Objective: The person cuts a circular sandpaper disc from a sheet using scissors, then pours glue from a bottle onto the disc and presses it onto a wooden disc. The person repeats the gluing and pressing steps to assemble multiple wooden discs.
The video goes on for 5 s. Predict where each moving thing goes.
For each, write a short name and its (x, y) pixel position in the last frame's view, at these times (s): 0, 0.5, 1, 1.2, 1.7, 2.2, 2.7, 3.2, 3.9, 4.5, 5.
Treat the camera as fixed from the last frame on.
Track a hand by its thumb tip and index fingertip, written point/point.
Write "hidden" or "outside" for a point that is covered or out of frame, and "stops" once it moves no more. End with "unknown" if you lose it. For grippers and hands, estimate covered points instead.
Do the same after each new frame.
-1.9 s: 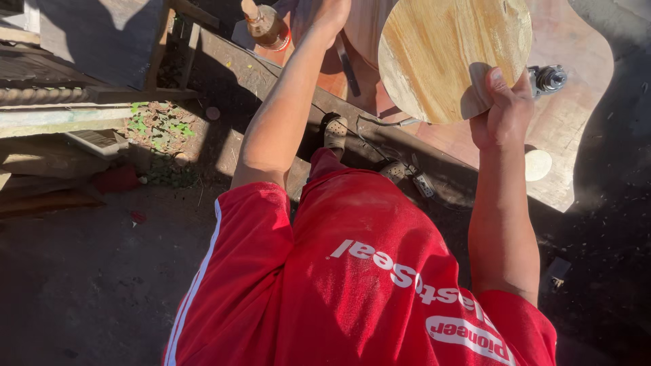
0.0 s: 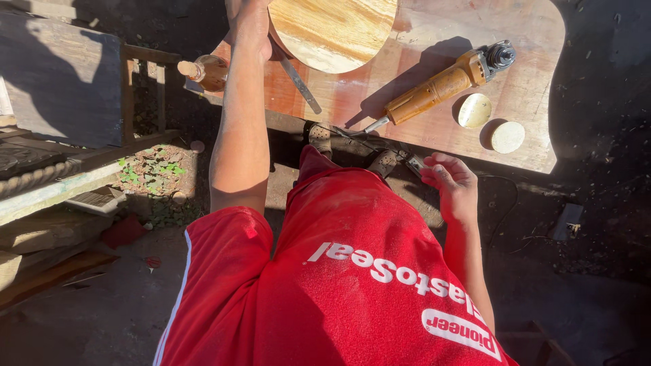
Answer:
round wooden disc: (334, 22) (310, 18) (285, 12) outside outside outside (334, 12) stops
stack of wooden discs: (332, 33) (307, 31) (282, 30) (260, 8) outside (268, 4) (322, 25) stops
glue bottle with red label: (206, 71) (206, 71) (206, 71) (206, 71) (206, 71) (206, 71) (206, 71) (206, 71) (223, 64) (237, 59) (212, 203)
orange angle grinder: (446, 85) (446, 85) (446, 85) (446, 85) (446, 85) (446, 85) (446, 85) (457, 82) (463, 97) stops
right hand: (436, 164)/(433, 154) (423, 162)/(422, 149) (428, 186)/(427, 176) (435, 190)/(434, 180) (458, 196)/(459, 187) (458, 196)/(459, 187) (473, 183)/(474, 176) (441, 228)/(439, 226) (491, 204)/(489, 207) (312, 135)/(312, 100) (299, 130)/(282, 103)

